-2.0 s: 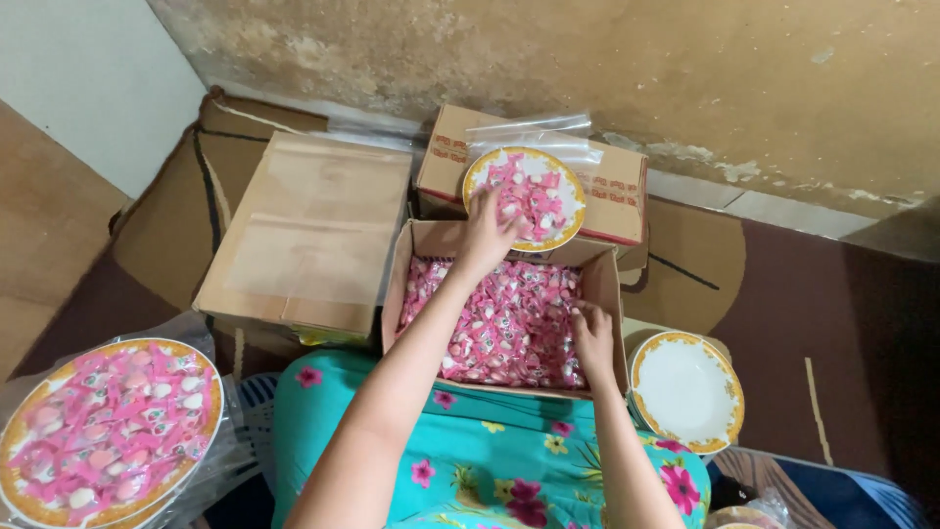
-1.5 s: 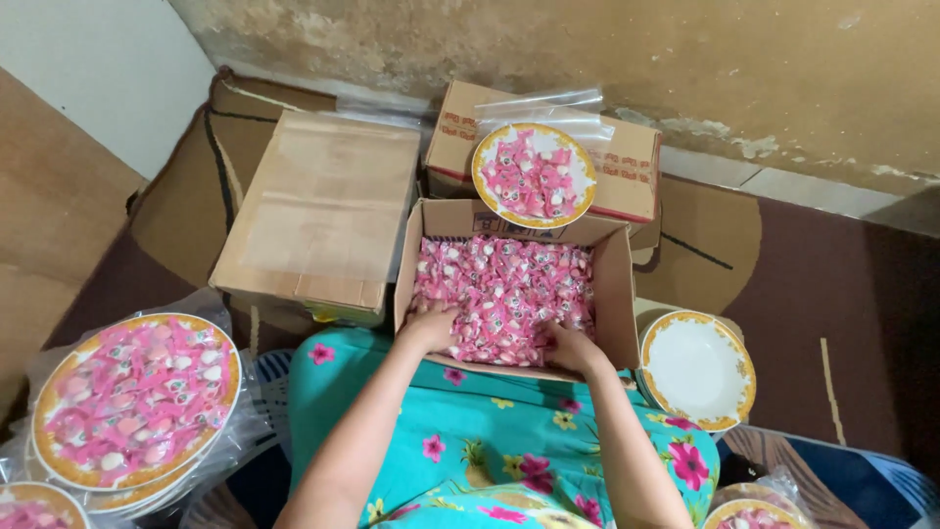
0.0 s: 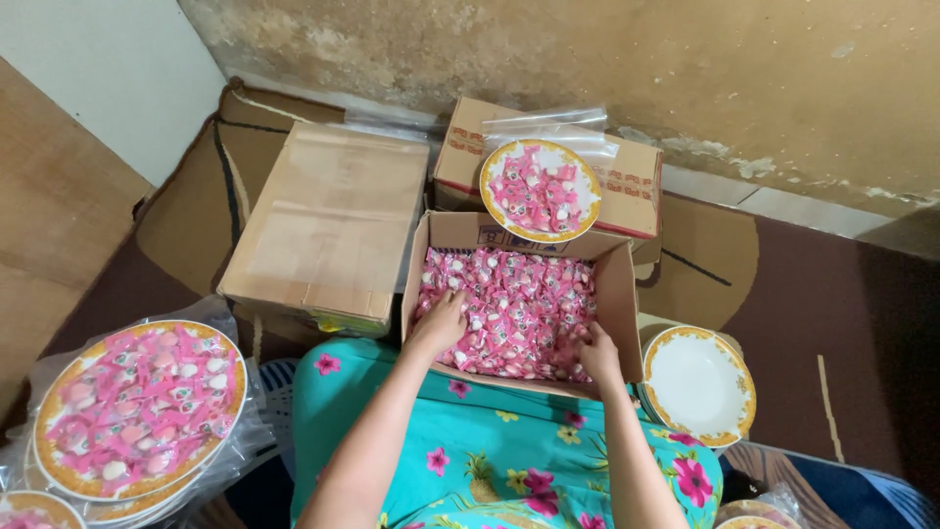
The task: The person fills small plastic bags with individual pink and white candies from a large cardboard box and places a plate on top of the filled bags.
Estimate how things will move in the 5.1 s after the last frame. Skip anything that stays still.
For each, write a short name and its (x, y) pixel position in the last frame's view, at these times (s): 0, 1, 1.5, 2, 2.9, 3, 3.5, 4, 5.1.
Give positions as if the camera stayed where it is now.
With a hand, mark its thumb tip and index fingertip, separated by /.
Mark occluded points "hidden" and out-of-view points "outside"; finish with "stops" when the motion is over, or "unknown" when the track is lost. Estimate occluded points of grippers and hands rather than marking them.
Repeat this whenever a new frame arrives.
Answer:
left hand: (460, 321)/(464, 301) (522, 194)/(510, 168) (477, 349)/(479, 318) (473, 321)/(485, 305) (467, 307)/(477, 290) (465, 306)/(473, 292) (478, 286)/(487, 271) (538, 211)/(542, 183) (559, 197)/(558, 173)
right hand: (575, 342)/(577, 329) (577, 314)/(581, 303) (541, 369)/(537, 344) (559, 338)/(561, 323) (578, 262)/(570, 239) (571, 229)/(572, 193) (520, 209)/(525, 191) (588, 244)/(593, 234) (562, 322)/(573, 305)

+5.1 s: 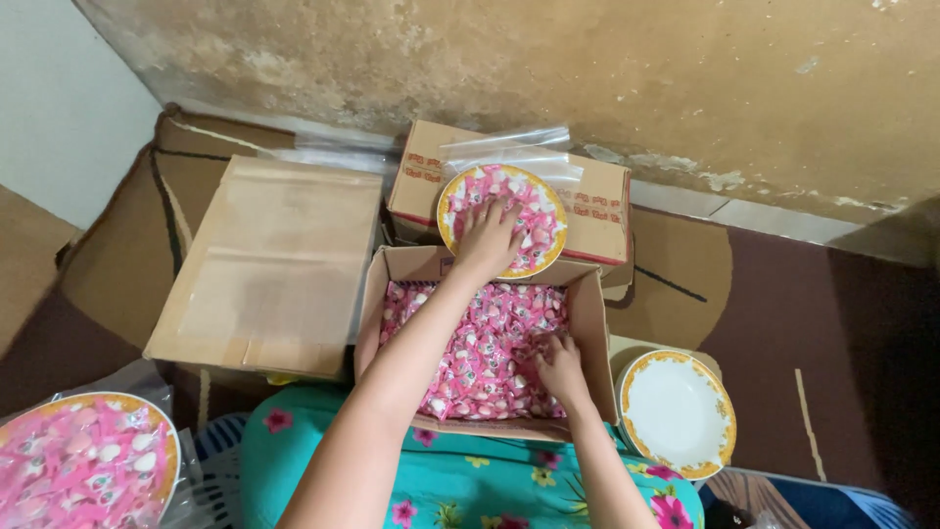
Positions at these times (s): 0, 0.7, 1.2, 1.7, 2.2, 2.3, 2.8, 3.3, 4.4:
left hand: (522, 232)/(519, 206) (422, 376)/(432, 356) (433, 366)/(435, 359) (435, 340)/(429, 334) (479, 244)/(471, 223) (475, 245)/(472, 221) (426, 373)/(438, 348) (427, 356)/(435, 335) (460, 277)/(458, 266)
right hand: (533, 357)/(544, 338) (532, 376)/(528, 351) (543, 369)/(553, 347) (527, 271)/(531, 242) (545, 308)/(551, 295) (547, 339)/(553, 330) (508, 402)/(511, 372) (538, 369)/(545, 358) (547, 304)/(553, 279)

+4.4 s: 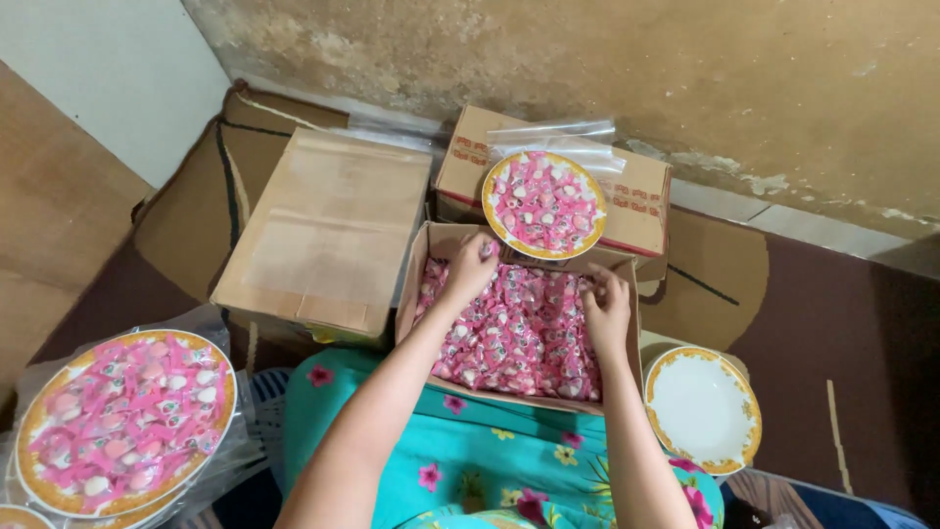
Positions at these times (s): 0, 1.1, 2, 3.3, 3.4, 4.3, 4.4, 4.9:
left hand: (498, 259)/(497, 248) (470, 363)/(476, 327) (471, 345)/(476, 338) (522, 246)/(525, 227) (540, 230)/(543, 195) (464, 352)/(470, 345) (464, 342)/(469, 337) (464, 338)/(468, 331)
right hand: (582, 289)/(590, 266) (560, 360)/(554, 352) (550, 366)/(554, 354) (614, 202)/(607, 192) (627, 223)/(620, 214) (551, 370)/(551, 358) (557, 360)/(557, 350) (575, 335)/(570, 331)

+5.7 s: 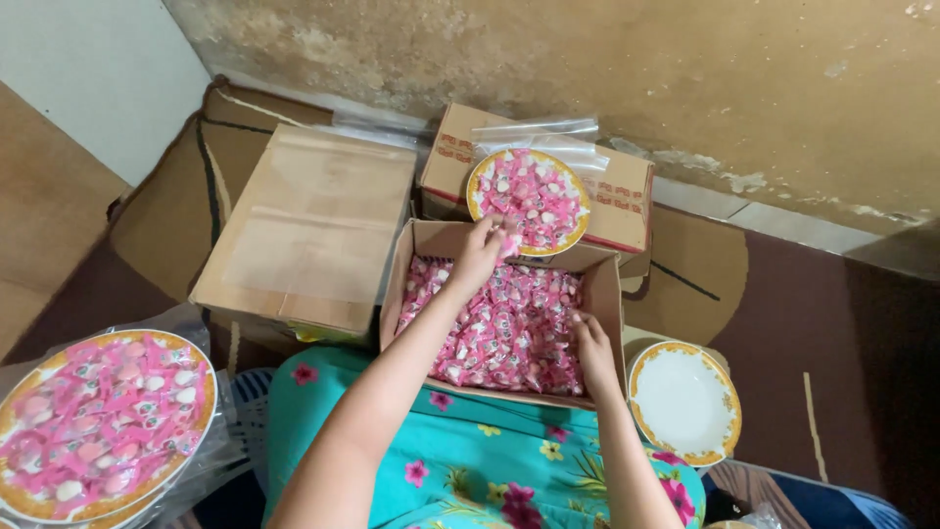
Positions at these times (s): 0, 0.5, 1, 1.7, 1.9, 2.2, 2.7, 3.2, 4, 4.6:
left hand: (508, 238)/(519, 226) (476, 297)/(479, 289) (445, 344)/(457, 328) (449, 325)/(450, 320) (446, 323)/(451, 312) (447, 306)/(454, 295) (504, 212)/(508, 204) (515, 205)/(519, 181) (461, 293)/(458, 287) (488, 188)/(493, 175)
right hand: (575, 318)/(570, 317) (538, 357)/(543, 337) (533, 379)/(535, 366) (575, 327)/(577, 316) (588, 262)/(586, 251) (537, 215)/(540, 206) (542, 217)/(545, 200) (533, 221)/(538, 201) (545, 317)/(553, 307) (513, 197)/(519, 178)

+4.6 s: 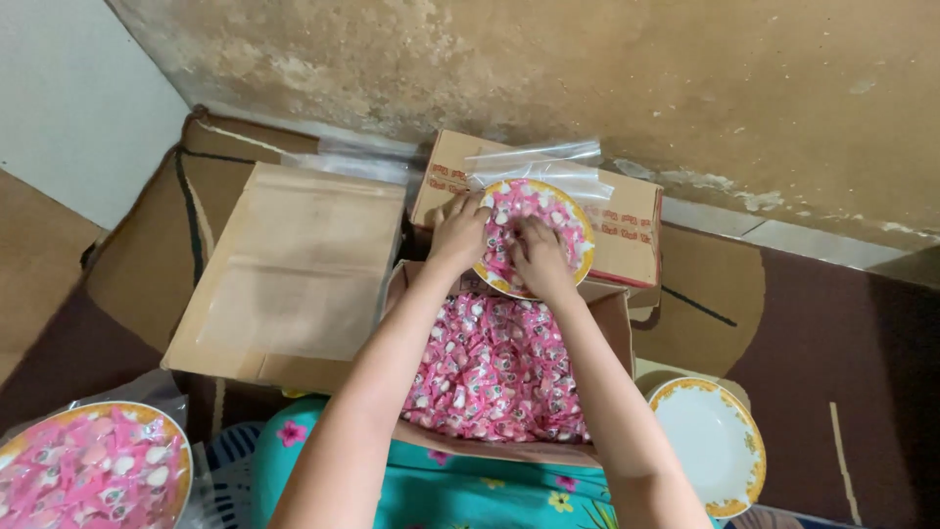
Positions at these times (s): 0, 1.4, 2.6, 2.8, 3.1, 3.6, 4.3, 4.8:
yellow-rimmed plate of pink candies: (530, 238) (529, 237) (536, 240) (541, 228) (542, 227) (549, 235) stops
clear plastic bag: (539, 166) (539, 166) (524, 164) (523, 158) (520, 158) (544, 166) stops
left hand: (484, 229)/(489, 214) (491, 228)/(498, 202) (488, 206)/(489, 214) (488, 209)/(490, 217) (486, 209)/(486, 218) (531, 266)/(531, 241) (536, 258)/(541, 236) (502, 271)/(508, 254)
right hand: (512, 242)/(517, 220) (585, 247)/(599, 229) (584, 265)/(593, 253) (581, 259)/(592, 252) (575, 261)/(585, 263) (559, 282)/(573, 283) (584, 284)/(584, 288) (581, 276)/(604, 277)

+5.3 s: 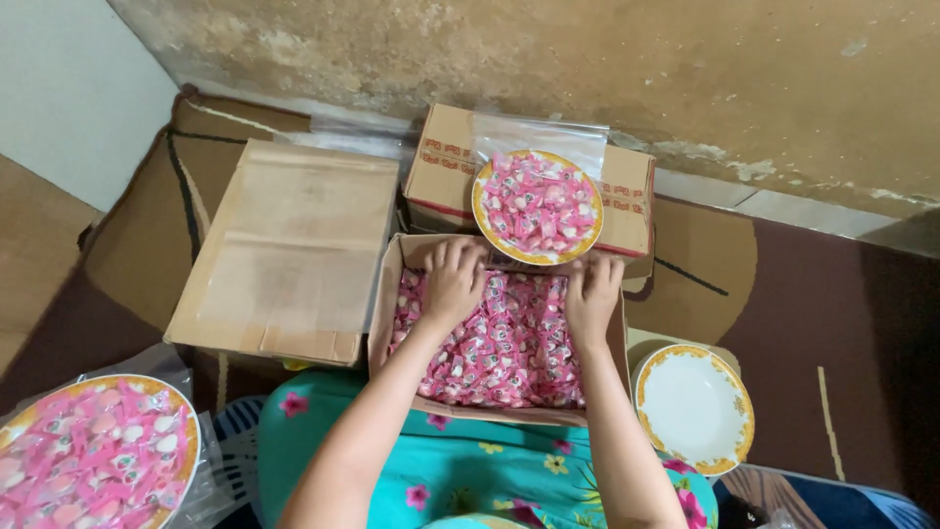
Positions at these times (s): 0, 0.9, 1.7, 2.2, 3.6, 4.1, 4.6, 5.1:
left hand: (481, 266)/(484, 252) (447, 322)/(449, 319) (513, 215)/(510, 206) (466, 263)/(466, 253) (503, 232)/(496, 225) (474, 343)/(474, 319) (444, 322)/(448, 316) (451, 305)/(454, 302)
right hand: (576, 265)/(580, 258) (559, 329)/(552, 326) (584, 308)/(581, 295) (541, 360)/(547, 336) (562, 263)/(573, 252) (522, 375)/(525, 341) (559, 336)/(563, 324) (563, 251)/(572, 234)

